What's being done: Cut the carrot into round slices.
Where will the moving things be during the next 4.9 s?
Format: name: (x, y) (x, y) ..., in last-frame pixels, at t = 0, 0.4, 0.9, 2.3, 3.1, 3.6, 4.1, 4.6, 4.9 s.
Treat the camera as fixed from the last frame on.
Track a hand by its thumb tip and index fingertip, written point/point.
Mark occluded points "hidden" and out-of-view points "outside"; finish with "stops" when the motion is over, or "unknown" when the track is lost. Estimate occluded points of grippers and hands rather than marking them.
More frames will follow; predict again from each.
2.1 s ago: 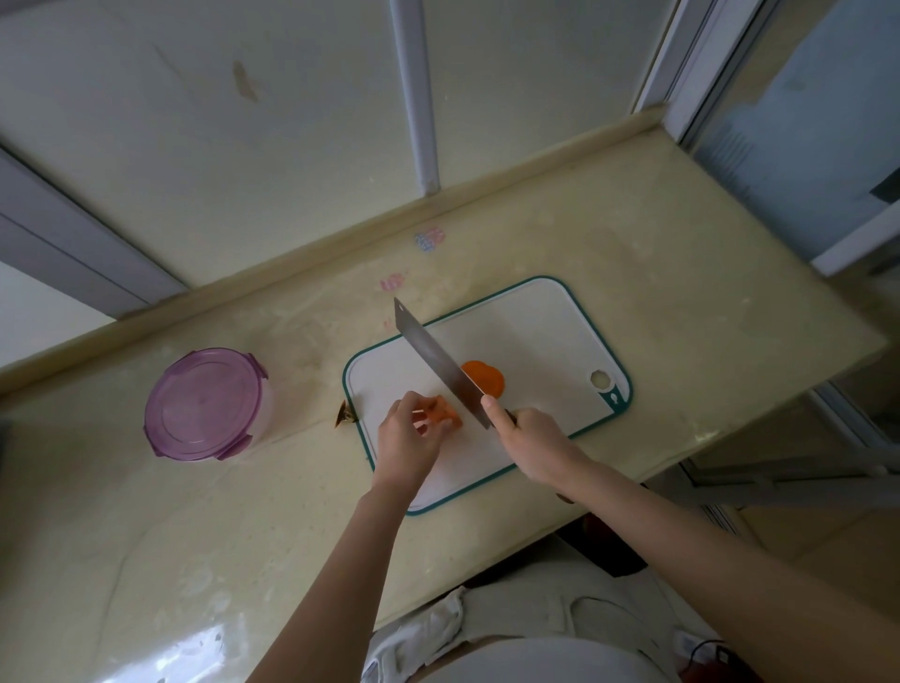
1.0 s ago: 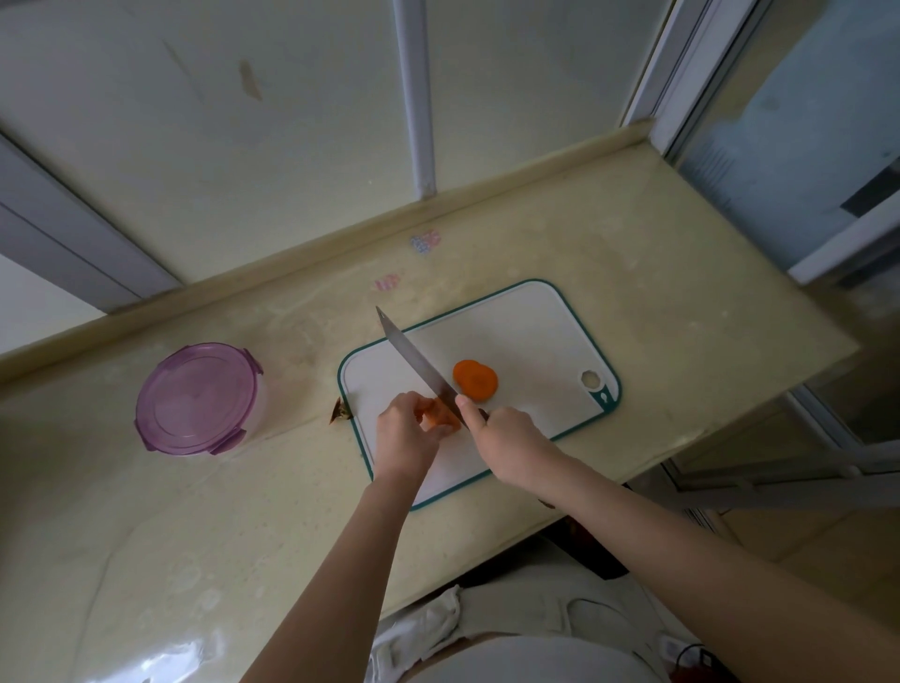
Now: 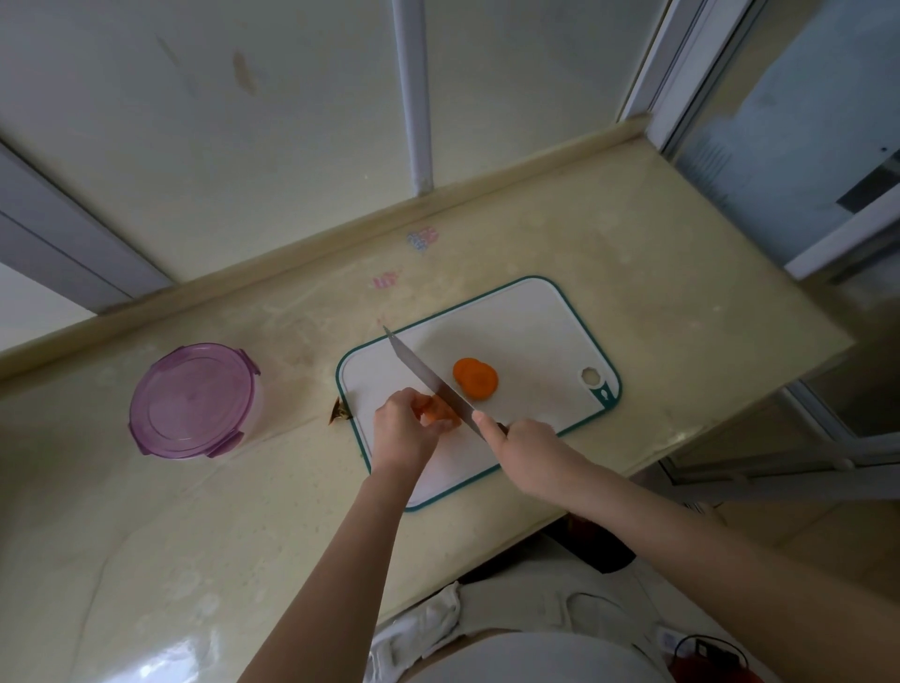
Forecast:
steel kitchen knife: (444, 394) (432, 384) (464, 361) (435, 386) (427, 381) (451, 405) (428, 386) (436, 384) (449, 399)
right hand: (470, 408)/(499, 458) (459, 403)/(487, 453) (485, 377)/(511, 425) (466, 404)/(494, 457) (452, 390)/(481, 439) (483, 428)/(519, 480) (457, 407)/(487, 455) (456, 389)/(484, 438) (476, 407)/(507, 461)

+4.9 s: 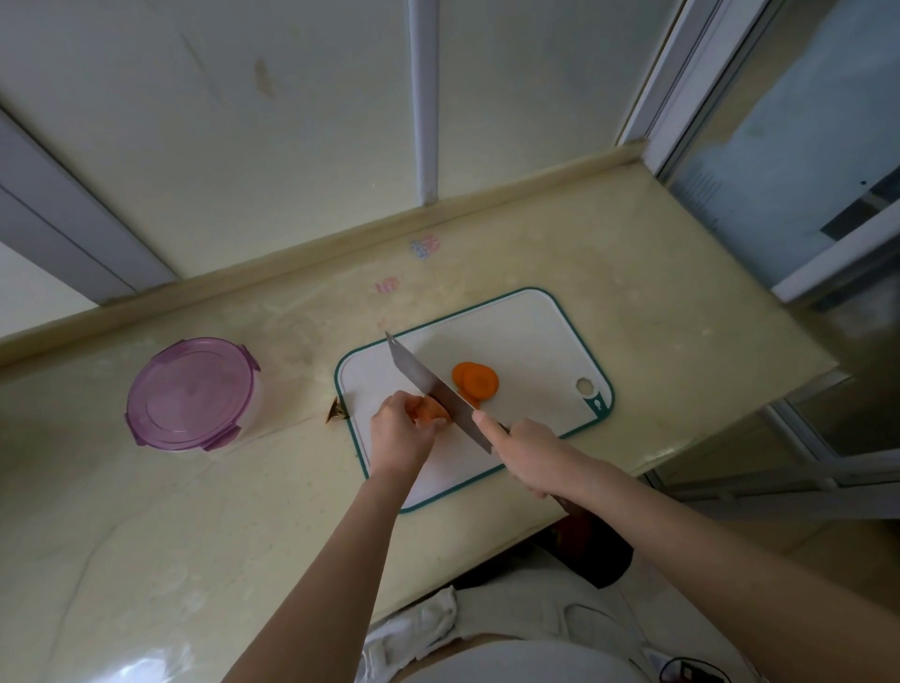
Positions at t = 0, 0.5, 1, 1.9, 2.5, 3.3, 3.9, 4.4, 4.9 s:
steel kitchen knife: (447, 400) (459, 411) (458, 407) (459, 406) (432, 387) (458, 378) (447, 395) (432, 389) (439, 390)
right hand: (474, 408)/(502, 463) (491, 437)/(520, 479) (485, 430)/(510, 471) (488, 429)/(522, 471) (459, 402)/(488, 448) (484, 402)/(515, 447) (474, 417)/(508, 461) (460, 411)/(487, 457) (466, 409)/(490, 448)

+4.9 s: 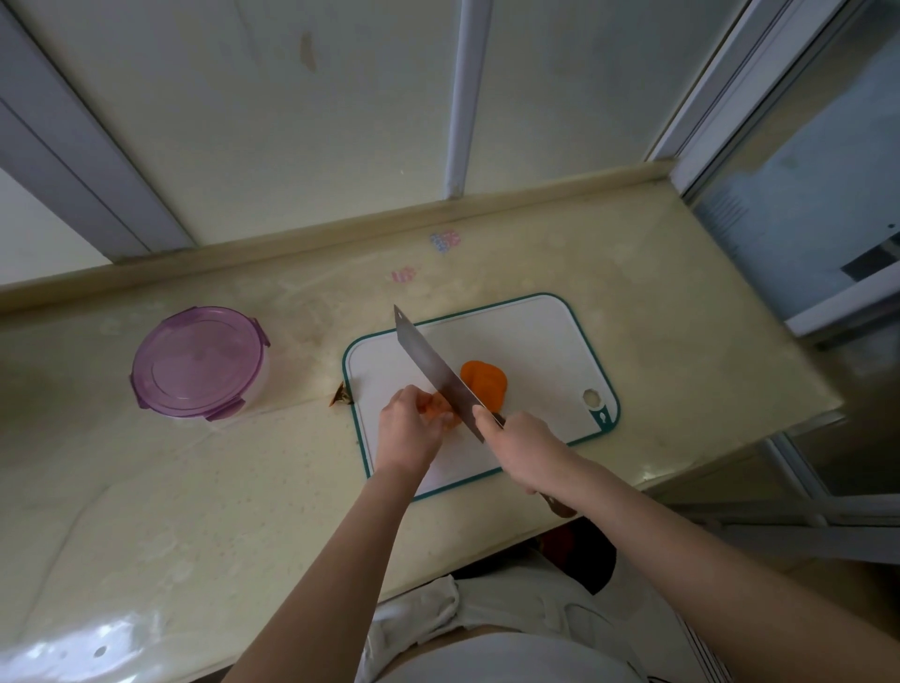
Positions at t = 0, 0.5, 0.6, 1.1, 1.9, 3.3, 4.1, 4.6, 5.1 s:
steel kitchen knife: (450, 386) (451, 390) (443, 383) (442, 379) (455, 396) (431, 380) (470, 360) (463, 392) (446, 380)
right hand: (475, 408)/(496, 449) (478, 412)/(505, 459) (467, 402)/(491, 449) (465, 394)/(490, 440) (481, 416)/(507, 460) (459, 414)/(481, 452) (494, 377)/(511, 430) (498, 407)/(513, 467) (473, 395)/(482, 437)

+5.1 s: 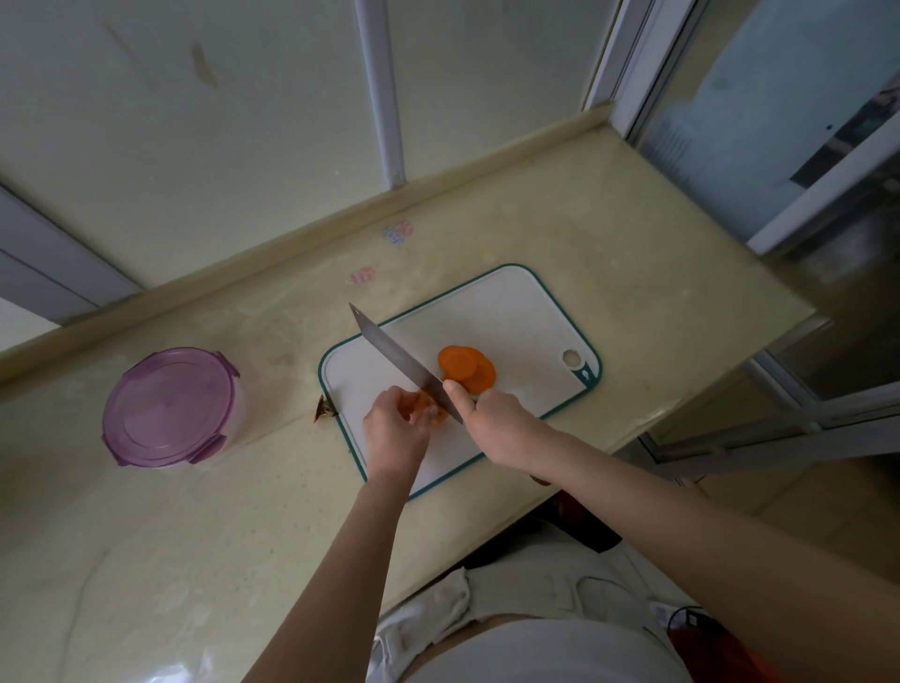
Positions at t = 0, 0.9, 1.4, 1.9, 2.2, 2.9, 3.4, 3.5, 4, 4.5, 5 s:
steel kitchen knife: (418, 373) (434, 391) (412, 380) (422, 379) (452, 350) (431, 374) (428, 378) (427, 377) (405, 364) (404, 365) (433, 394)
right hand: (449, 382)/(465, 422) (467, 407)/(496, 451) (437, 396)/(465, 446) (457, 391)/(487, 437) (482, 364)/(502, 413) (464, 406)/(503, 449) (461, 419)/(499, 461) (459, 412)/(497, 456) (429, 376)/(459, 419) (428, 379)/(460, 423) (468, 426)/(503, 464)

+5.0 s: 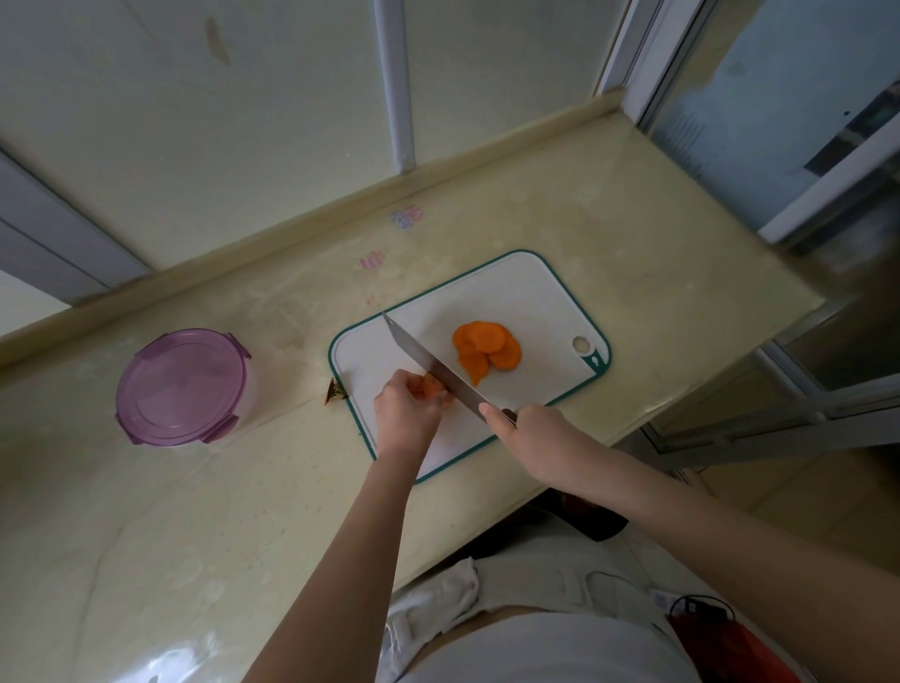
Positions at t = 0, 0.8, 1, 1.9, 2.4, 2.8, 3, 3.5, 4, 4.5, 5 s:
steel kitchen knife: (446, 376) (421, 357) (421, 360) (455, 384) (448, 381) (456, 388) (457, 387) (441, 371) (466, 347) (459, 352) (466, 363)
orange carrot chunk: (427, 386) (424, 386) (422, 388) (429, 387) (427, 386) (434, 388) (434, 389) (432, 392) (442, 388) stops
right hand: (481, 408)/(515, 445) (447, 379)/(476, 419) (444, 382)/(476, 421) (487, 410)/(518, 450) (480, 412)/(513, 454) (489, 418)/(520, 453) (491, 423)/(521, 458) (475, 395)/(502, 432) (490, 369)/(519, 404) (489, 383)/(517, 431) (495, 387)/(520, 436)

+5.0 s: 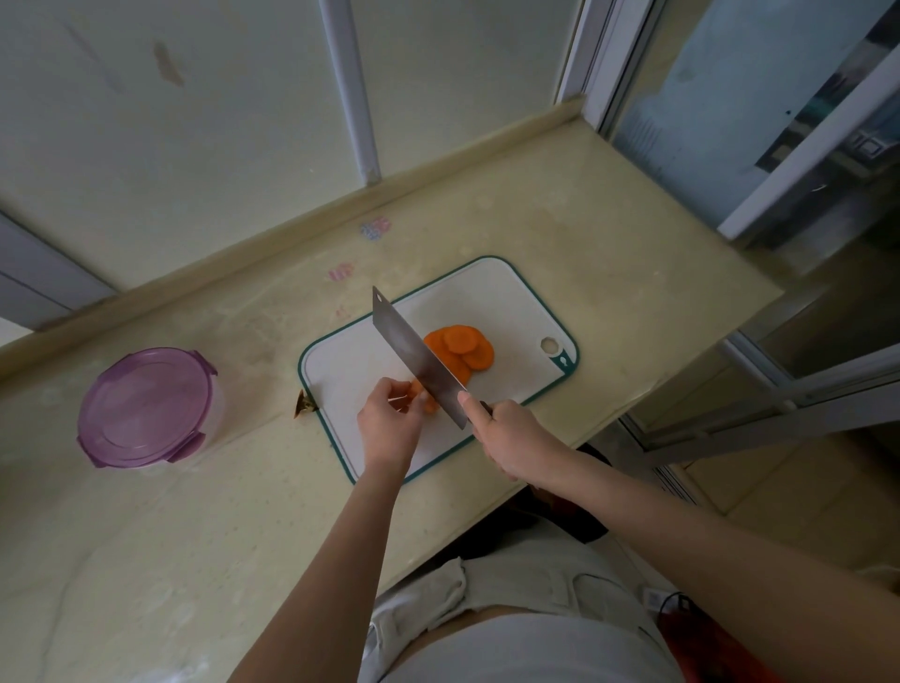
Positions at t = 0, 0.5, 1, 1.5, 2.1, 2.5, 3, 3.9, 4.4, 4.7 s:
steel kitchen knife: (429, 369) (408, 355) (408, 359) (430, 374) (411, 367) (421, 363) (426, 376) (402, 353) (412, 367) (423, 379)
right hand: (459, 391)/(485, 438) (434, 366)/(458, 418) (437, 376)/(463, 422) (457, 394)/(486, 437) (436, 383)/(460, 427) (455, 390)/(487, 431) (459, 403)/(490, 448) (430, 368)/(457, 413) (444, 392)/(475, 439) (452, 408)/(481, 454)

